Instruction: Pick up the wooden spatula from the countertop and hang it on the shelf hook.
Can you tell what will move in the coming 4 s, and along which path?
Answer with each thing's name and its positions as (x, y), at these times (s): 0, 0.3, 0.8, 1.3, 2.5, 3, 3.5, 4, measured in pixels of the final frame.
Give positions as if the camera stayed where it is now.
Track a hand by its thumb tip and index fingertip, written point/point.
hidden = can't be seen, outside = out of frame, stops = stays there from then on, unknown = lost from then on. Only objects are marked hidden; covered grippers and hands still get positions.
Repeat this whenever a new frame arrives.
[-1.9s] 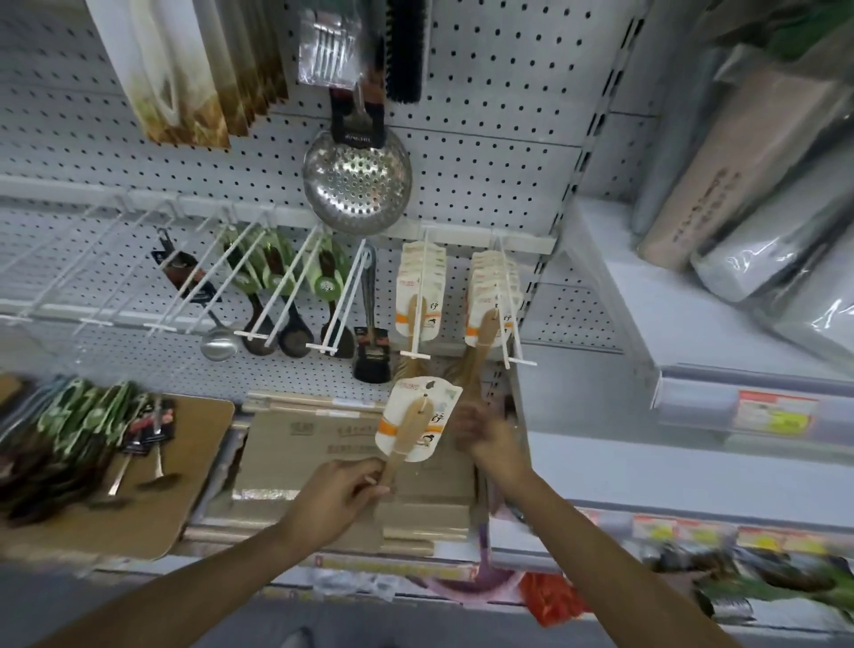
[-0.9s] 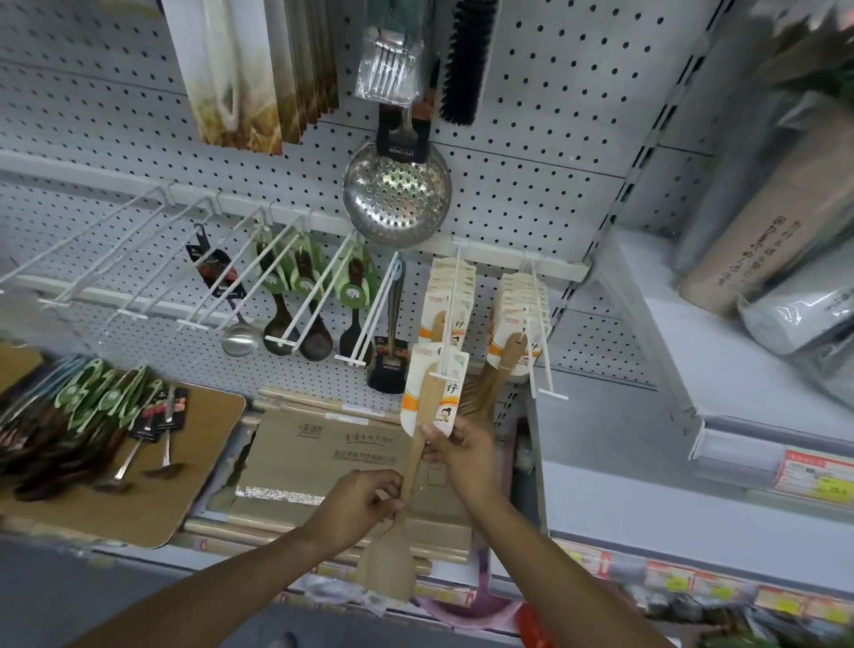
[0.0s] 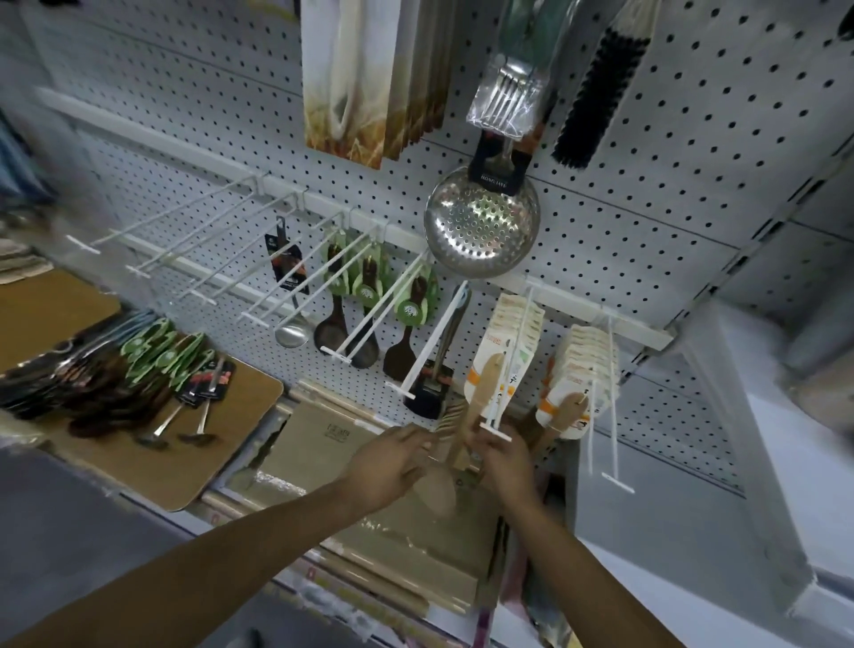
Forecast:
wooden spatula with card label: (464, 425) (477, 412) stops
left hand: (421, 469)/(435, 438) (349, 457)/(367, 419) (89, 422)/(113, 364) outside outside outside outside outside
right hand: (467, 435)/(472, 425) (418, 447)/(419, 411) (179, 409)/(184, 360) outside outside outside outside outside

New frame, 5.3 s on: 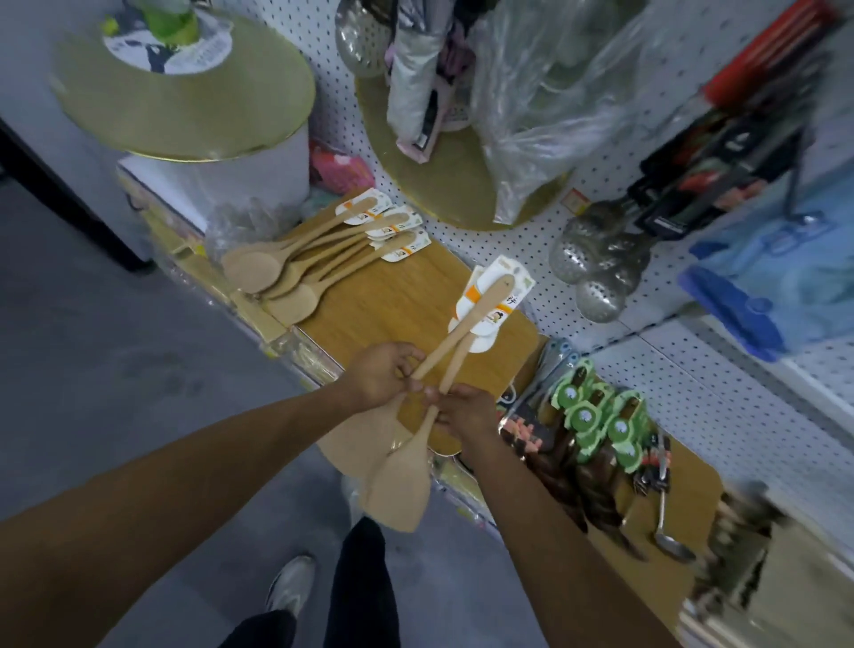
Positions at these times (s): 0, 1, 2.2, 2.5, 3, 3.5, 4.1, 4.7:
wooden spatula with card label: (438, 401) outside outside outside outside outside outside outside
wooden spatula with card label: (424, 370) outside outside outside outside outside outside outside
left hand: (421, 390)/(421, 366) outside outside outside outside outside outside outside
right hand: (424, 392)/(430, 399) outside outside outside outside outside outside outside

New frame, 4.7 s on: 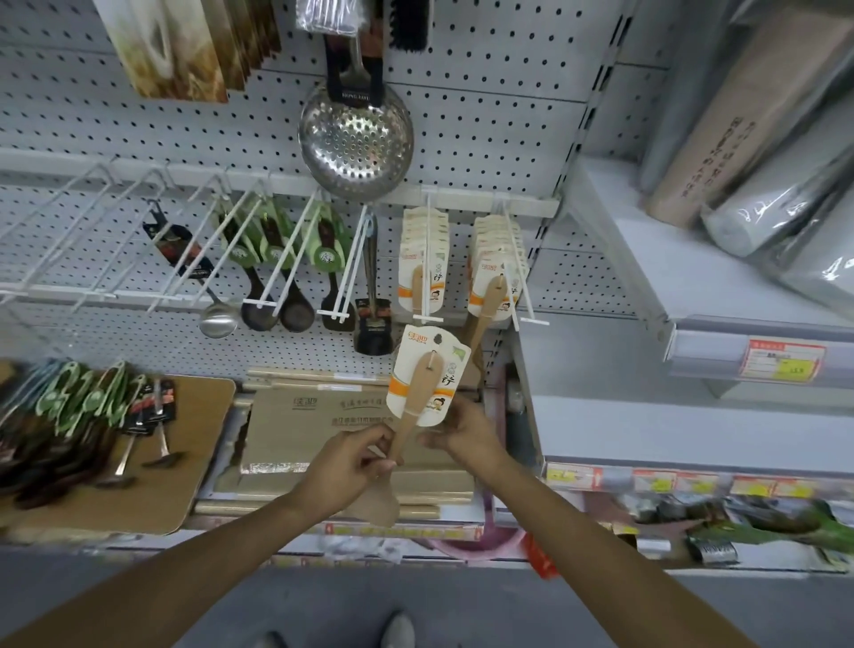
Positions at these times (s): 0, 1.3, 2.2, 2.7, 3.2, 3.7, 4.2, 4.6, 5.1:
wooden spatula with card label: (404, 430) (415, 374) (422, 330) stops
left hand: (391, 463)/(397, 453) (400, 411)/(408, 413) (258, 387)/(264, 362) outside outside outside outside outside outside
right hand: (420, 441)/(420, 409) (415, 345)/(414, 338) (341, 387)/(323, 357) (8, 436)/outside outside outside outside outside outside

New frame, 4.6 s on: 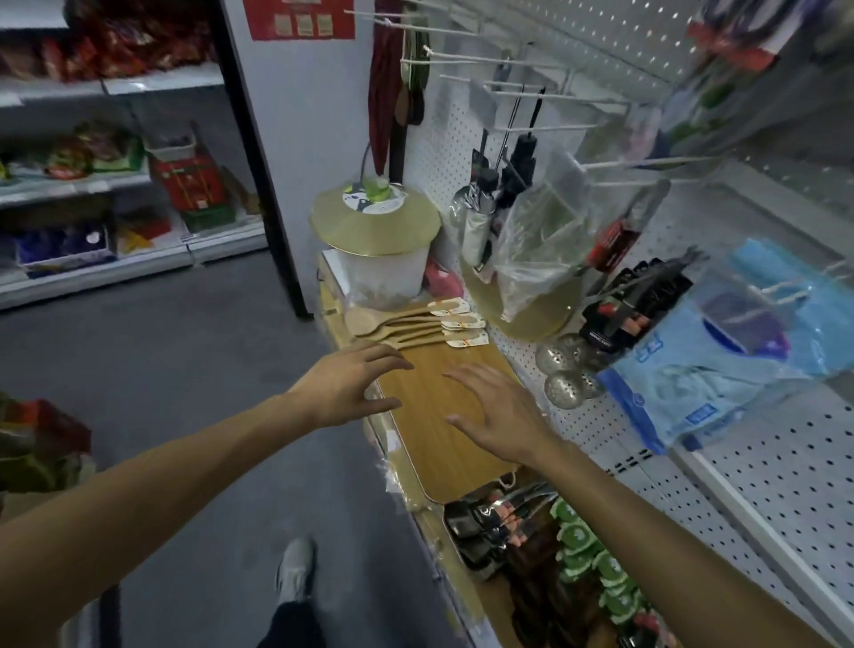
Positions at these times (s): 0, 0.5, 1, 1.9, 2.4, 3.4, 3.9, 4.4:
wooden spatula with card label: (420, 342) (420, 342) (420, 342) (437, 387) (426, 428) outside hidden hidden
wooden spatula with card label: hidden (368, 285) (398, 323) (429, 375) (420, 395) outside hidden hidden
left hand: (405, 400)/(413, 363) (346, 315)/(359, 301) (387, 335)/(401, 325) (429, 382)/(433, 378) (410, 401)/(414, 404) outside unknown
right hand: (446, 415)/(446, 367) (377, 345)/(390, 325) (412, 340)/(417, 342) (430, 387)/(431, 383) (428, 425)/(427, 425) outside unknown

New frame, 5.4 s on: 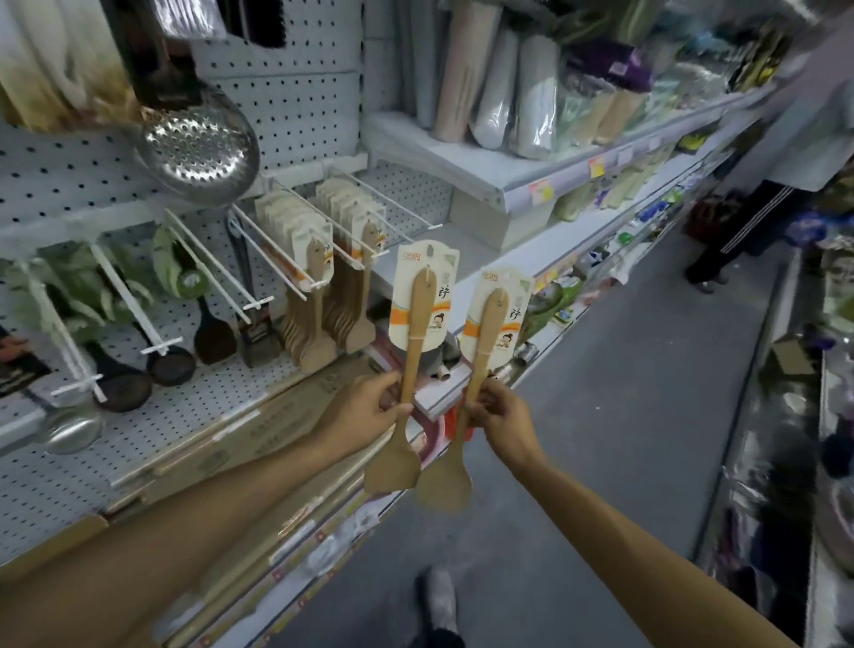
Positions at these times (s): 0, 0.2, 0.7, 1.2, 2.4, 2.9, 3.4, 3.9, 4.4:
wooden spatula with card label: (474, 387) (453, 365) (432, 344) (410, 337) (368, 282) stops
wooden spatula with card label: (411, 367) (411, 357) (399, 344) (385, 355) (389, 371) (373, 361) (353, 335) (323, 305) (323, 305)
left hand: (412, 406)/(409, 399) (418, 385)/(417, 375) (418, 359)/(411, 361) (407, 371)/(402, 370) (404, 387)/(402, 385) (393, 386)/(385, 391) (371, 361)/(372, 369) (305, 377)/(283, 368) (86, 612)/(45, 573)
right hand: (473, 405)/(468, 399) (457, 377)/(454, 380) (450, 340)/(447, 342) (429, 327)/(426, 328) (387, 351)/(383, 350) (367, 329)/(363, 326) (345, 306)/(344, 305) (339, 344)/(329, 333) (181, 503)/(132, 489)

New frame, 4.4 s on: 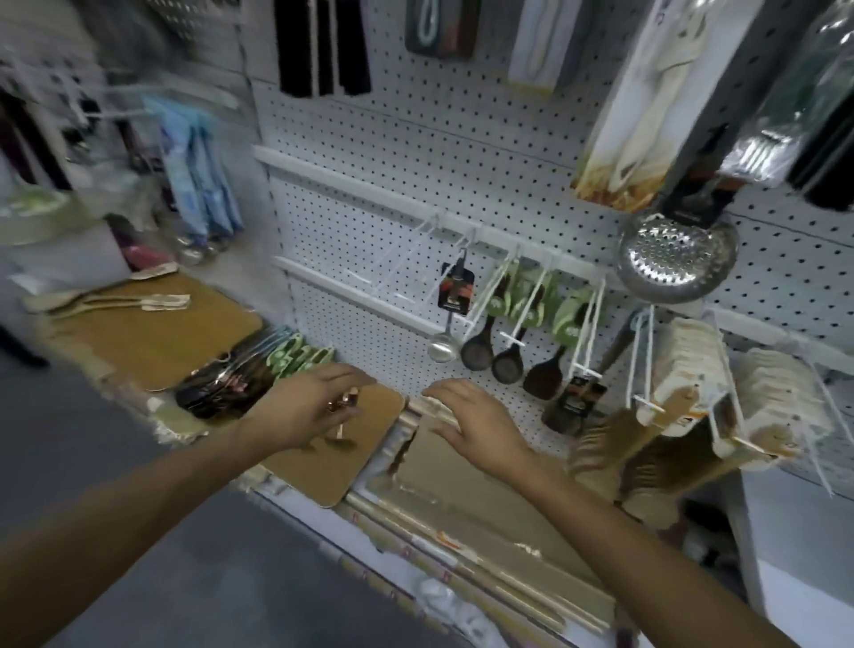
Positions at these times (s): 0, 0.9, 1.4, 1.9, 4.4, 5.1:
wooden spatula with card label: (113, 306) (113, 306) (113, 306) (113, 306) (105, 308) (77, 305)
wooden spatula with card label: (116, 298) (116, 298) (116, 298) (116, 298) (124, 293) (79, 276)
left hand: (361, 411)/(373, 381) (34, 350)/(48, 311) (3, 280)/(10, 253) outside/(7, 230) (101, 301)/(118, 295) (63, 289)/(72, 286)
right hand: (428, 422)/(424, 390) (98, 344)/(95, 300) (60, 281)/(55, 250) (39, 248)/(41, 226) (119, 310)/(106, 301) (89, 308)/(75, 308)

